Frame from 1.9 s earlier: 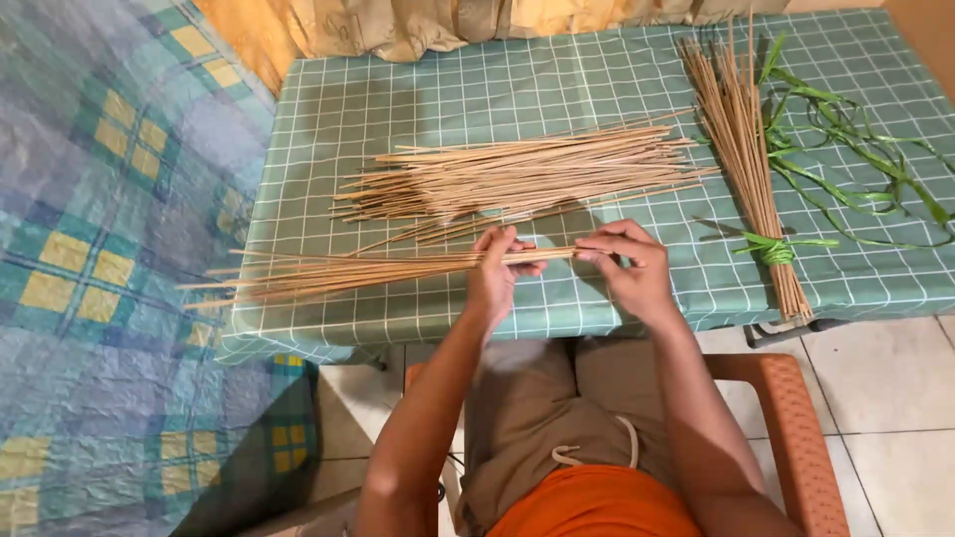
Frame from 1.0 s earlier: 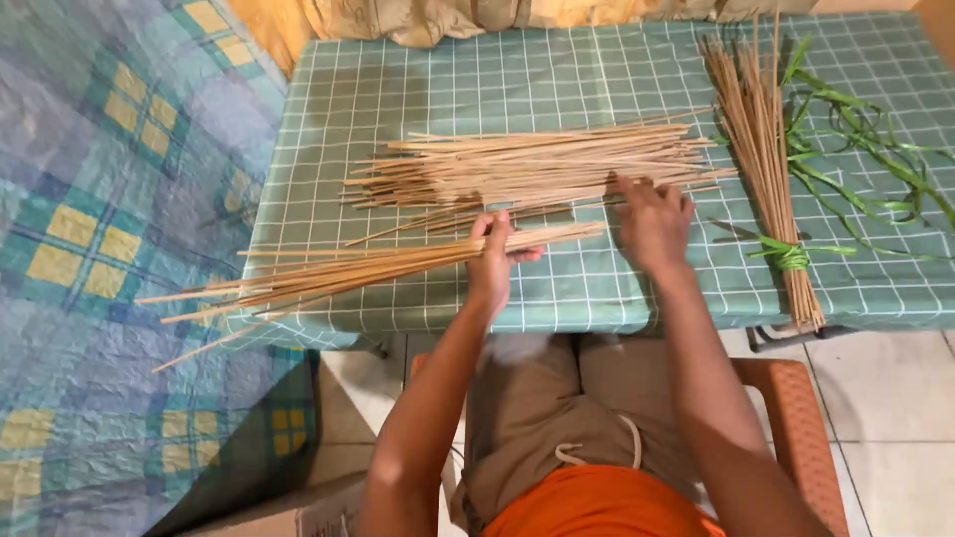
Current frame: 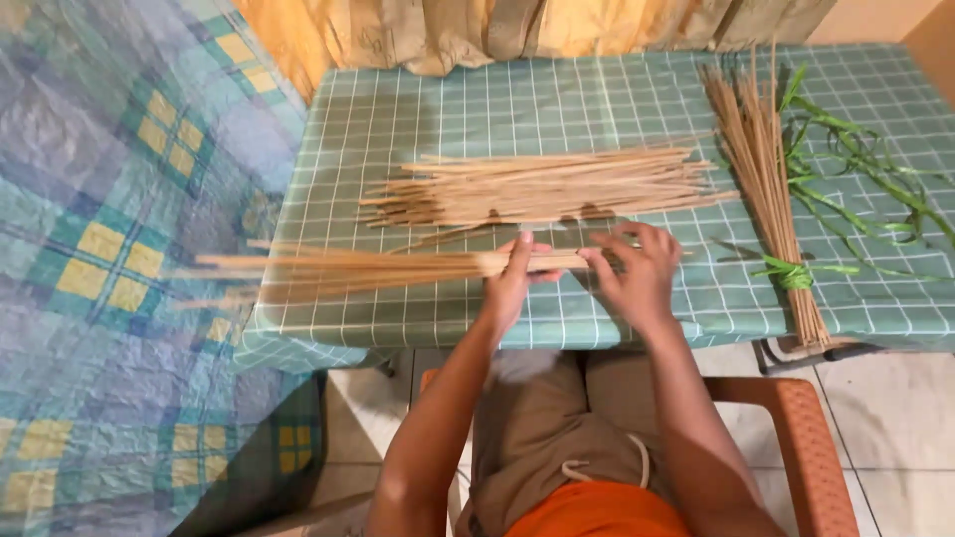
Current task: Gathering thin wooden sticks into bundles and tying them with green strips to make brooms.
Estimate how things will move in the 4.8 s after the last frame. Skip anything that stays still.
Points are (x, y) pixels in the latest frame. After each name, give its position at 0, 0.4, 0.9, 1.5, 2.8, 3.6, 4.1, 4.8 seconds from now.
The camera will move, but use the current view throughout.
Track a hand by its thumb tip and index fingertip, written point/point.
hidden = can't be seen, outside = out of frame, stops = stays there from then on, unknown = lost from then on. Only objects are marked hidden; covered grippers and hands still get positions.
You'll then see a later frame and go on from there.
untied bundle of thin wooden sticks: (400, 268) (417, 267) (413, 270) (410, 269) (400, 266) (423, 269) (418, 262) (417, 260)
left hand: (525, 234)/(540, 245) (502, 225)/(518, 238) (507, 225)/(526, 243) (508, 226)/(524, 244) (510, 230)/(528, 245) (523, 233)/(547, 240) (513, 231)/(532, 239) (517, 233)/(535, 233)
right hand: (586, 256)/(593, 242) (662, 231)/(685, 213) (634, 216)/(625, 221) (638, 200)/(627, 194) (599, 243)/(583, 268) (611, 240)/(605, 236) (635, 242)/(621, 200) (657, 205)/(651, 195)

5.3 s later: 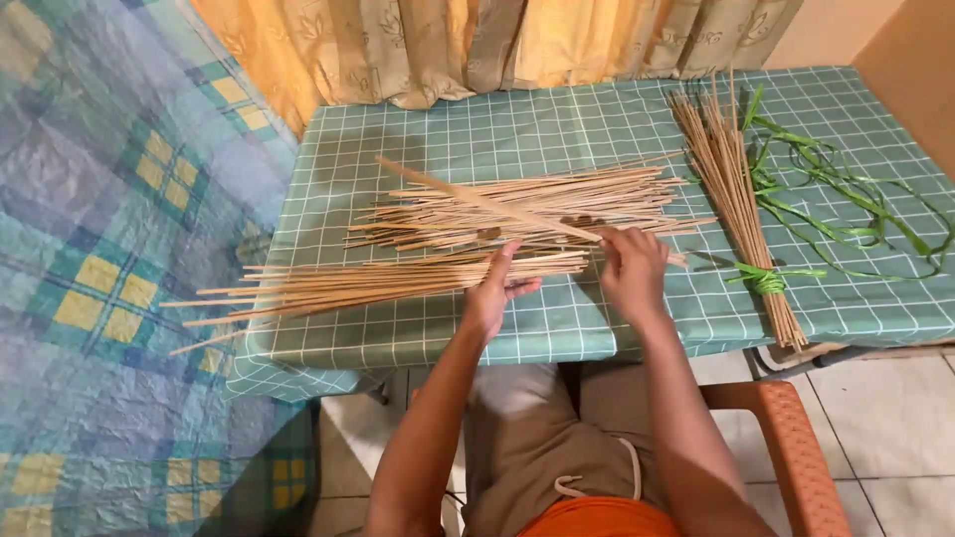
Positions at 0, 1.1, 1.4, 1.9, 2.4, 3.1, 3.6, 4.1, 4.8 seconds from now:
thin wooden stick: (530, 218) (499, 253) hidden hidden hidden hidden hidden hidden hidden
left hand: (505, 251)/(516, 244) (482, 242)/(499, 251) (495, 246)/(510, 254) (495, 246)/(512, 256) (496, 249)/(514, 256) (518, 254)/(524, 238) (502, 247)/(514, 251) (488, 243)/(497, 246) (494, 250)/(505, 253)
right hand: (607, 248)/(599, 240) (632, 242)/(654, 211) (597, 254)/(606, 228) (608, 264)/(609, 248) (645, 253)/(639, 253) (600, 264)/(592, 265) (625, 246)/(631, 238) (616, 260)/(614, 232) (608, 243)/(598, 232)

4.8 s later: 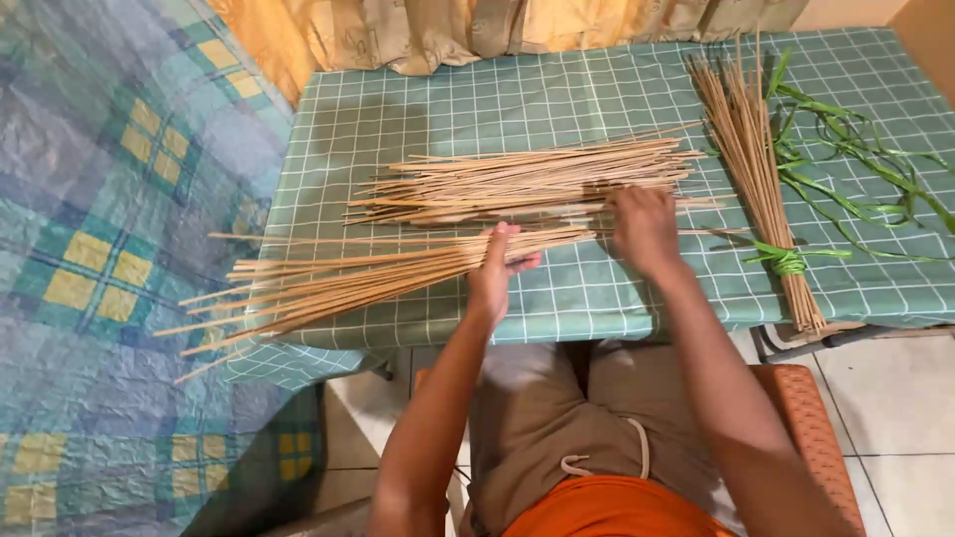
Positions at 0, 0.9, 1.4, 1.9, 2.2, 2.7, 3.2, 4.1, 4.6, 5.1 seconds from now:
untied bundle of thin wooden sticks: (400, 270) (408, 260) (402, 255) (400, 263) (401, 268) (406, 269) (417, 264) (415, 265) (424, 262) (410, 265)
thin wooden stick: (552, 210) (554, 218) (520, 240) hidden hidden hidden hidden hidden hidden hidden
left hand: (499, 227)/(511, 231) (515, 227)/(532, 232) (531, 240)/(535, 232) (490, 225)/(498, 221) (500, 229)/(505, 229) (502, 227)/(512, 224) (511, 231)/(519, 228) (520, 234)/(532, 226) (511, 231)/(539, 233) (506, 234)/(518, 235)
right hand: (619, 220)/(608, 209) (599, 234)/(592, 233) (584, 251)/(574, 243) (653, 257)/(654, 211) (624, 251)/(625, 209) (600, 258)/(606, 216) (631, 221)/(626, 217) (610, 227)/(611, 232) (601, 234)/(604, 232) (633, 240)/(633, 223)

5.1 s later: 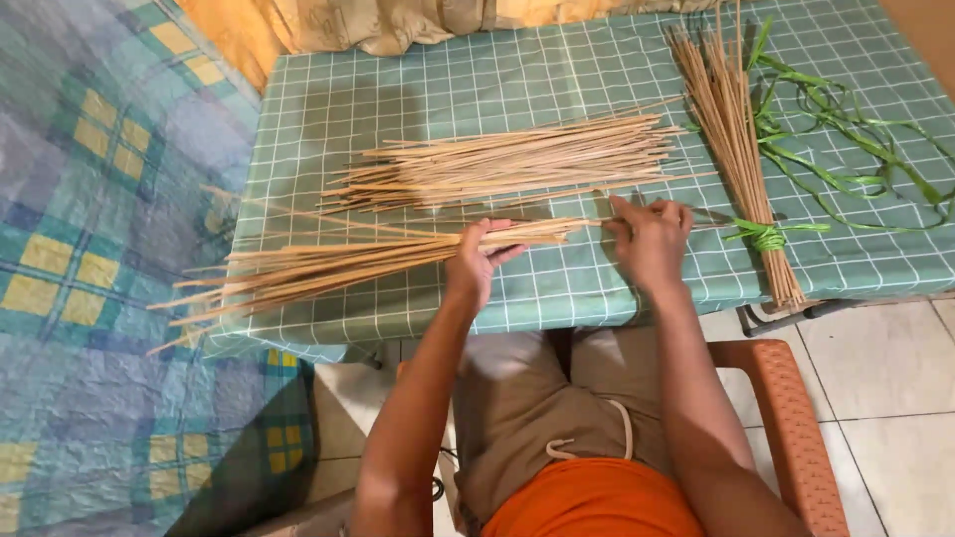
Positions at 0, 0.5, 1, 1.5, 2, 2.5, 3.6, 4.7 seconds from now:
untied bundle of thin wooden sticks: (388, 258) (387, 252) (383, 251) (383, 257) (376, 256) (381, 261) (421, 285) (415, 254)
thin wooden stick: (560, 222) (561, 200) (538, 228) (521, 234) hidden hidden hidden hidden
left hand: (485, 222)/(498, 223) (491, 226)/(513, 227) (512, 227)/(524, 211) (513, 231)/(526, 231) (475, 213)/(486, 217) (482, 213)/(493, 217) (517, 225)/(546, 233) (466, 219)/(488, 218)
right hand: (615, 223)/(614, 205) (628, 241)/(613, 209) (599, 247)/(575, 228) (582, 249)/(564, 242) (664, 196)/(670, 182) (634, 203)/(632, 190) (602, 192)/(594, 193) (636, 189)/(626, 169)

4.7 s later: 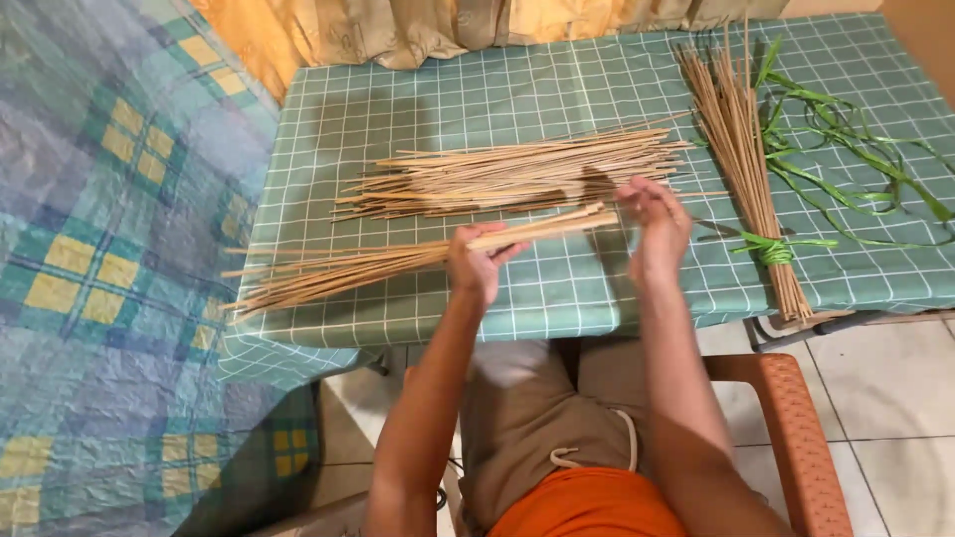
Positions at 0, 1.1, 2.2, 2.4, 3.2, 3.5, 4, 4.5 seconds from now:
untied bundle of thin wooden sticks: (425, 258) (448, 257) (426, 257) (425, 256) (441, 275) (460, 278) (453, 277) (444, 266)
left hand: (476, 226)/(498, 224) (506, 242)/(533, 243) (487, 228)/(501, 231) (482, 226)/(497, 230) (538, 241)/(555, 245) (523, 237)/(572, 249) (514, 233)/(564, 235) (530, 236)/(541, 216)
right hand: (645, 199)/(635, 179) (624, 211)/(622, 210) (639, 206)/(656, 186) (683, 201)/(696, 184) (626, 206)/(609, 197) (711, 235)/(647, 209) (666, 229)/(640, 214) (653, 232)/(633, 215)

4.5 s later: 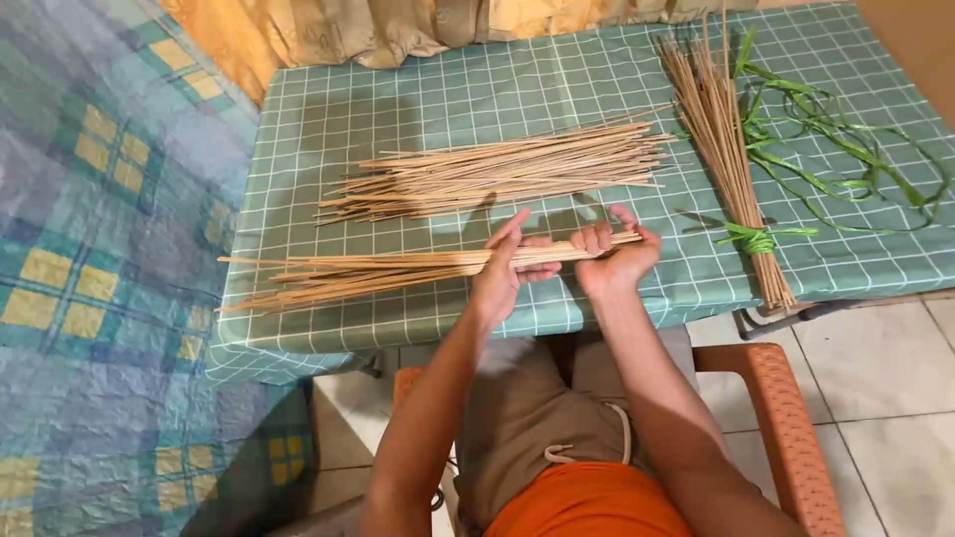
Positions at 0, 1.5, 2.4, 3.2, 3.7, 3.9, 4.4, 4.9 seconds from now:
untied bundle of thin wooden sticks: (433, 267) (424, 260) (410, 264) (417, 259) (407, 262) stops
left hand: (518, 234)/(528, 213) (514, 237)/(529, 230) (497, 227)/(501, 200) (497, 220)/(510, 238) (474, 215)/(485, 232) (474, 215)/(486, 230) (480, 217)/(489, 233) (485, 218)/(495, 234)
right hand: (640, 226)/(619, 209) (677, 145)/(682, 129) (644, 196)/(630, 195) (616, 227)/(609, 223) (627, 212)/(626, 200) (626, 214)/(631, 191) (637, 186)/(640, 171) (605, 184)/(597, 183)

